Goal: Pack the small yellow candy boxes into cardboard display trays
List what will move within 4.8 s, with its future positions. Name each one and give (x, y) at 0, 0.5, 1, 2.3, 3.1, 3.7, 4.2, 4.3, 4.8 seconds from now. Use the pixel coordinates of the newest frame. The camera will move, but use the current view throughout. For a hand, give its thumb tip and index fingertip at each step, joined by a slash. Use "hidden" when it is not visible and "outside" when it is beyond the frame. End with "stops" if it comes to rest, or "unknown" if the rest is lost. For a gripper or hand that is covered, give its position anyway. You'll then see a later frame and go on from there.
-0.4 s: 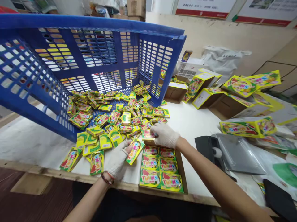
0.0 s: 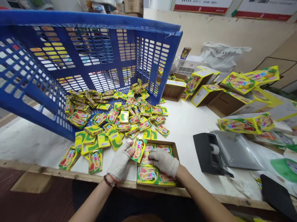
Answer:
small yellow candy box: (138, 150) (150, 146) (147, 148) stops
small yellow candy box: hidden hidden (128, 156) (165, 161) (166, 162) hidden hidden hidden hidden
small yellow candy box: (96, 161) (96, 161) (96, 161) (97, 163) (165, 147) (162, 149) (163, 150) stops
small yellow candy box: (116, 141) (116, 141) (116, 141) (116, 141) (116, 141) (117, 141) (121, 144) (139, 154) (146, 174)
left hand: (136, 148)/(136, 142) (140, 140)/(140, 134) (128, 159)/(129, 150) (102, 165)/(91, 160) (160, 161)/(159, 159) (127, 142)/(120, 134) (120, 147)/(121, 141) (133, 157)/(135, 148) (116, 141)/(112, 134)
right hand: (152, 162)/(148, 162) (156, 144)/(154, 139) (151, 151)/(150, 146) (162, 160)/(161, 157) (169, 143)/(168, 140) (166, 154)/(163, 153) (154, 151)/(149, 140) (148, 157)/(143, 145) (146, 170)/(147, 176)

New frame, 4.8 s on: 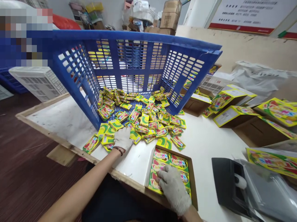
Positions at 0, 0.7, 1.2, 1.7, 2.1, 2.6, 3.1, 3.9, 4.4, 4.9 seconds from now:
small yellow candy box: (125, 134) (163, 163) (160, 165) (161, 167) (161, 167) (161, 167) hidden hidden hidden hidden
small yellow candy box: hidden (125, 142) (126, 145) (148, 153) (161, 146) (165, 152) (163, 152) stops
small yellow candy box: hidden hidden hidden hidden hidden (117, 132) (146, 141) (164, 173) (160, 179) (160, 180)
small yellow candy box: hidden hidden hidden hidden hidden hidden (112, 138) (123, 141) (143, 139) (161, 164)
left hand: (133, 139)/(130, 131) (131, 149)/(126, 140) (125, 151)/(126, 142) (154, 156)/(154, 150) (157, 150)/(159, 146) (122, 128)/(116, 122) (143, 138)/(144, 139) (134, 139)/(131, 135) (140, 142)/(140, 141) (112, 143)/(114, 134)
right hand: (157, 176)/(158, 183) (166, 158)/(164, 158) (164, 158)/(162, 155) (162, 150)/(159, 148) (163, 147)/(161, 144) (171, 150)/(168, 148) (160, 156)/(157, 147) (166, 165)/(162, 167) (162, 163)/(163, 150) (165, 158)/(164, 165)

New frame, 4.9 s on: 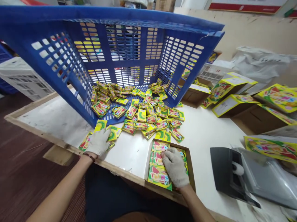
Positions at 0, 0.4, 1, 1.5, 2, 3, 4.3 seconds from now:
small yellow candy box: (103, 137) (160, 143) stops
small yellow candy box: (106, 144) (106, 144) (106, 144) (106, 144) (107, 145) (172, 180) (178, 182)
left hand: (110, 140)/(110, 131) (158, 149)/(158, 135) (162, 148)/(161, 138) (158, 148)/(156, 137) (112, 147)/(106, 137) (166, 189)/(168, 179) (127, 132)/(134, 128)
right hand: (164, 152)/(163, 159) (160, 145)/(159, 139) (161, 148)/(157, 140) (158, 157)/(160, 144) (180, 152)/(176, 140) (172, 171)/(169, 171) (182, 162)/(179, 163)

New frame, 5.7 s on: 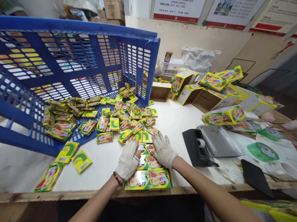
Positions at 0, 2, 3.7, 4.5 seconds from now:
cardboard display tray: (148, 166) (146, 167) (146, 160) (146, 160)
small yellow candy box: (105, 138) (133, 157) hidden hidden
small yellow candy box: hidden hidden (123, 140) (153, 148)
left hand: (139, 149)/(140, 141) (141, 157)/(136, 150) (122, 143)/(120, 139) (139, 141)/(137, 147)
right hand: (152, 151)/(152, 138) (167, 162)/(161, 157) (155, 160)/(151, 152) (151, 143)/(147, 143)

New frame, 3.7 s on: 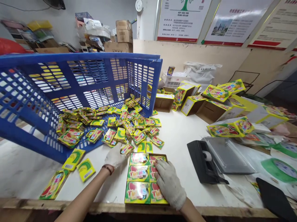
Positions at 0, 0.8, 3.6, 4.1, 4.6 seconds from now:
small yellow candy box: (127, 149) (156, 159) hidden hidden hidden
left hand: (126, 152)/(124, 148) (142, 151)/(141, 157) unknown
right hand: (159, 171)/(155, 163) (154, 153)/(151, 153) unknown

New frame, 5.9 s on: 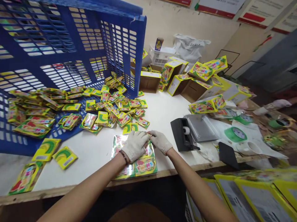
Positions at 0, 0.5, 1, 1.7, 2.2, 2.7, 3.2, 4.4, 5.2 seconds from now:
cardboard display tray: (135, 156) (135, 156) (135, 156) (135, 156) (135, 156) (135, 156) (135, 156) (147, 137) (148, 139)
clear plastic cover: (134, 155) (134, 154) (132, 153) (132, 152) (133, 153) (134, 153) (134, 151) (145, 136) (147, 138)
strip of clear tape: hidden hidden hidden (200, 146) (196, 163) (155, 145) (155, 153) hidden hidden
strip of clear tape: hidden hidden hidden hidden hidden hidden hidden (195, 151) (152, 156)
left hand: (145, 142)/(147, 140) (152, 152)/(154, 139) (154, 156)/(154, 139) (154, 154)/(153, 139) (155, 157)/(154, 140) (156, 155)/(154, 140) (153, 162)/(159, 152) (144, 158)/(151, 151) (142, 156)/(151, 151)
right hand: (149, 137)/(146, 134) (157, 167)/(156, 160) (178, 152)/(177, 155) (202, 147)/(201, 150) (193, 158)/(196, 163) (155, 149)/(161, 151) (150, 152)/(151, 154) (195, 151)/(195, 159) (151, 154)/(153, 163)

